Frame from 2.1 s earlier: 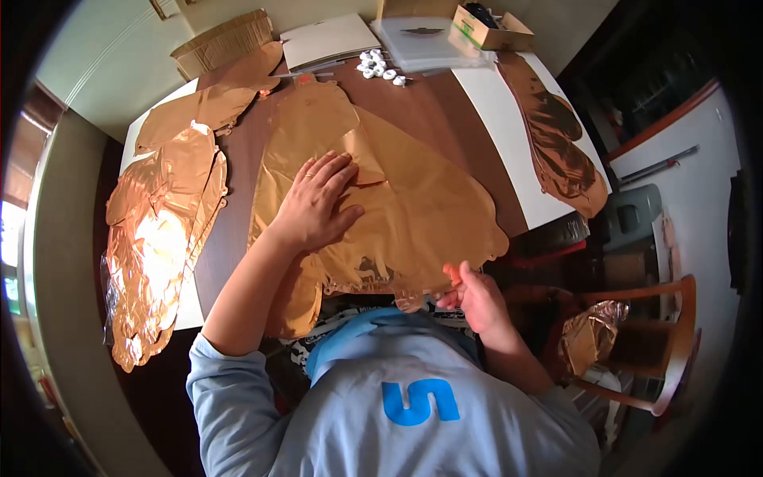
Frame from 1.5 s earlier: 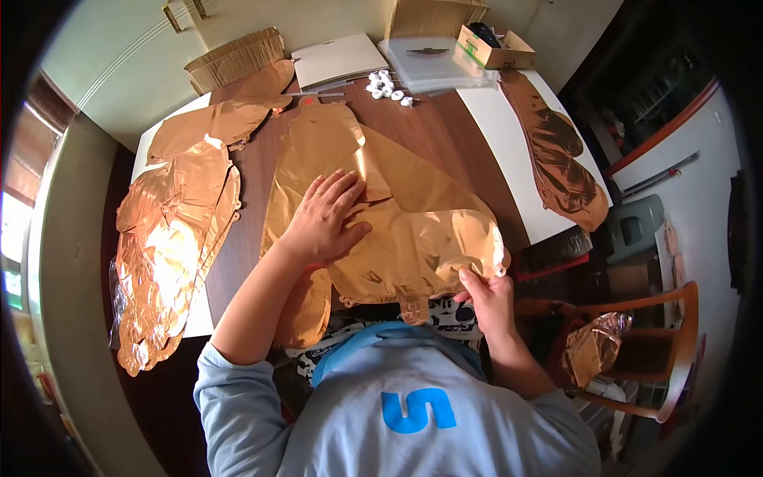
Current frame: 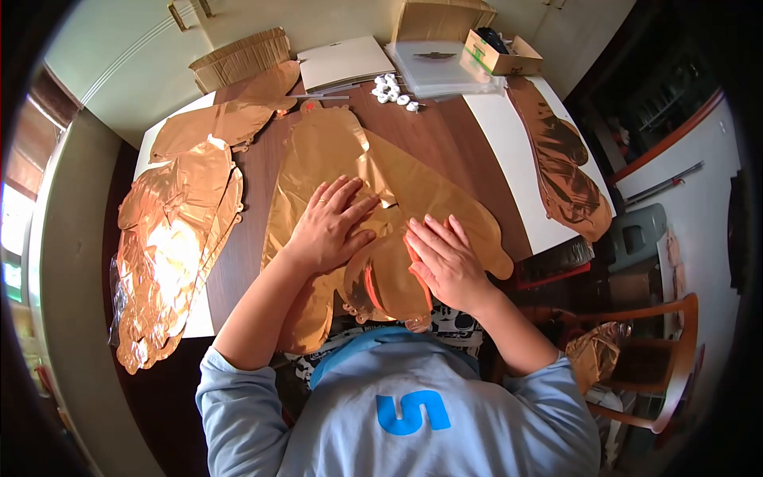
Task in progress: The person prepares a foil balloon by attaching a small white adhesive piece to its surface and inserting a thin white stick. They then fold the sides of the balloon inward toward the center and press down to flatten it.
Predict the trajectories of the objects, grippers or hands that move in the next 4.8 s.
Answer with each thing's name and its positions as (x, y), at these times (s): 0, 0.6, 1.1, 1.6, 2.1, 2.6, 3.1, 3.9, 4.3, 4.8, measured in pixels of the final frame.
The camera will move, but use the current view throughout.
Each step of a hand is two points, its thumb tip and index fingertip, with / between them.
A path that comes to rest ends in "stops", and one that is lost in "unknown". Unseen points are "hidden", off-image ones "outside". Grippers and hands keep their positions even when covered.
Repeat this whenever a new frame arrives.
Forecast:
left hand: (370, 234)/(374, 199) (372, 238)/(374, 195) (371, 244)/(371, 196) stops
right hand: (413, 266)/(411, 236) (417, 265)/(420, 227) (416, 260)/(421, 221) (425, 269)/(427, 245) (414, 275)/(413, 244) (418, 268)/(416, 234) (437, 311)/(439, 267) (404, 323)/(403, 295) (413, 284)/(412, 247) (404, 290)/(398, 253)

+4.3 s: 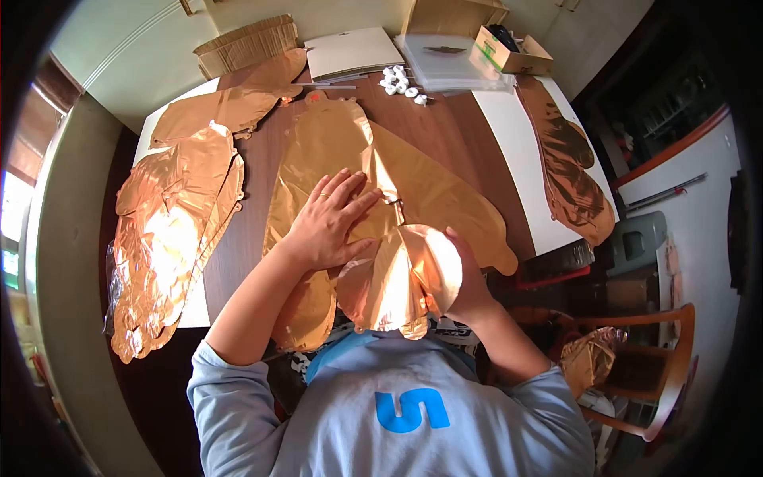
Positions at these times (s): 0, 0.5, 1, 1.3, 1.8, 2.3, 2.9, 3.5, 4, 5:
right hand: (416, 280)/(417, 243) (406, 287)/(401, 248) (415, 275)/(408, 242) (410, 279)/(401, 245) (408, 283)/(412, 242) (409, 283)/(406, 243) (418, 299)/(410, 249) (428, 298)/(420, 282) (434, 282)/(426, 268) (421, 267)/(419, 237)

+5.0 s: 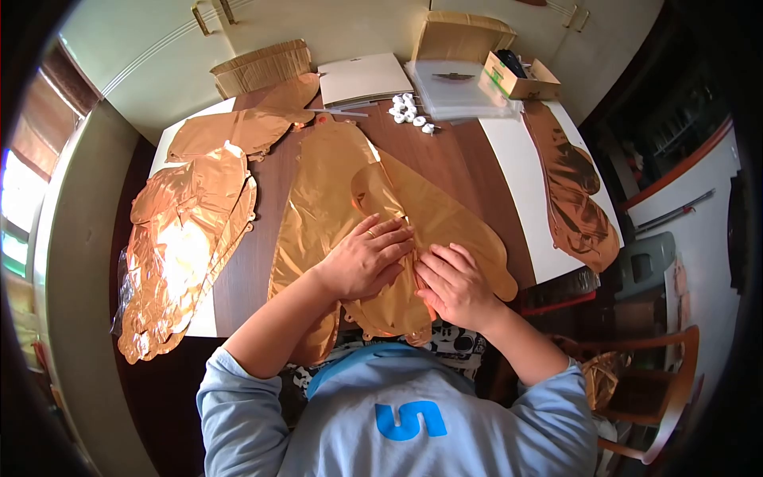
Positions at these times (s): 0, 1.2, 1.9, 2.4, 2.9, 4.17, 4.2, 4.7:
left hand: (397, 266)/(412, 244) (379, 265)/(359, 221) (381, 281)/(370, 232) unknown
right hand: (421, 293)/(420, 265) (421, 295)/(417, 266) (422, 286)/(416, 260) (401, 224)/(388, 205) (405, 215)/(393, 193) (396, 230)/(383, 195) (396, 230)/(383, 195) (394, 219)/(384, 183)

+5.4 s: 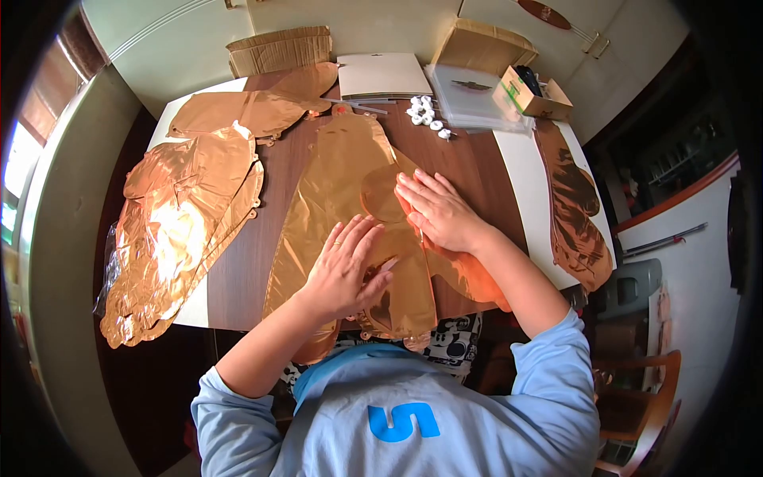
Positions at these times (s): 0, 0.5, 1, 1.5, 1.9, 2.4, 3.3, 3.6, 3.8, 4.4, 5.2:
large gold foil balloon: (373, 234) (375, 234) (373, 228) (365, 239) (365, 235) (367, 235) (366, 242) (349, 238) stops
left hand: (388, 278)/(378, 227) (388, 227)/(388, 190) (392, 192)/(403, 162) (311, 265)/(305, 221) (314, 258)/(307, 214) (379, 258)/(376, 207) (375, 256)/(377, 209) (348, 250)/(368, 207) (352, 252)/(366, 211) (355, 238)/(367, 200) (377, 189)/(381, 162)
right hand: (412, 215)/(400, 186) (411, 217)/(400, 187) (412, 216)/(403, 188) (405, 232)/(393, 200) (407, 225)/(397, 195) (406, 223)/(396, 193) (447, 307)/(464, 302) (394, 289)/(401, 284) (410, 230)/(417, 196) (394, 239)/(396, 195) unknown

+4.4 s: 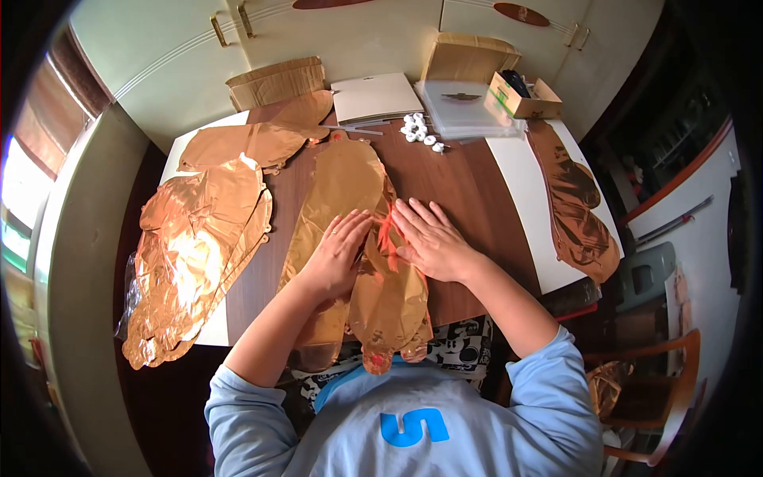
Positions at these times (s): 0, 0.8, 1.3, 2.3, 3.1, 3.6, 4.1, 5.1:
large gold foil balloon: (356, 250) (358, 251) (359, 249) (355, 246) (351, 258) (348, 266) (365, 253) (366, 248)
left hand: (361, 254)/(368, 217) (378, 206)/(380, 181) (387, 208)/(390, 183) (371, 185)/(371, 162) (335, 354)/(332, 354) (290, 356)/(301, 356) (364, 336)/(366, 311) (331, 260)/(327, 226)

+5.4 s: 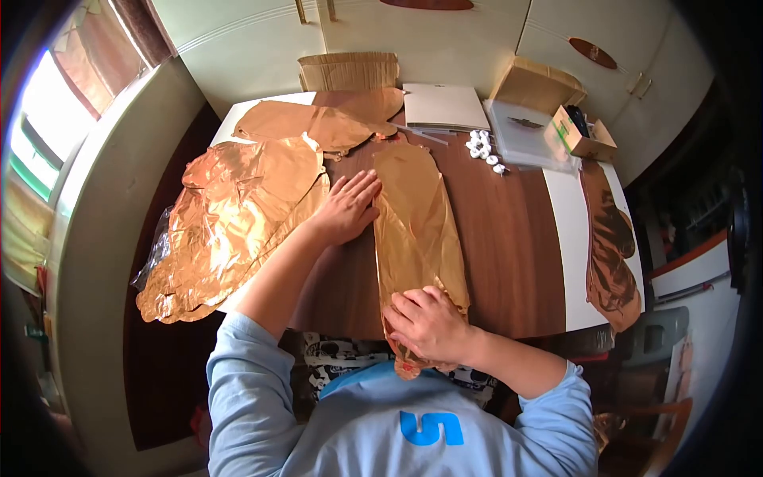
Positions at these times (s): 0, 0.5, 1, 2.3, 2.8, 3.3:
large gold foil balloon: (417, 250) (420, 247) (422, 244) (420, 233) hidden hidden
left hand: (375, 212)/(377, 179) (387, 264)/(386, 225) (392, 226)/(382, 190) (412, 260)/(393, 212) unknown
right hand: (394, 336)/(390, 311) (386, 332)/(383, 298) (388, 348)/(383, 309) (449, 118)/(451, 120) (445, 121)/(444, 111) (450, 115)/(447, 109)

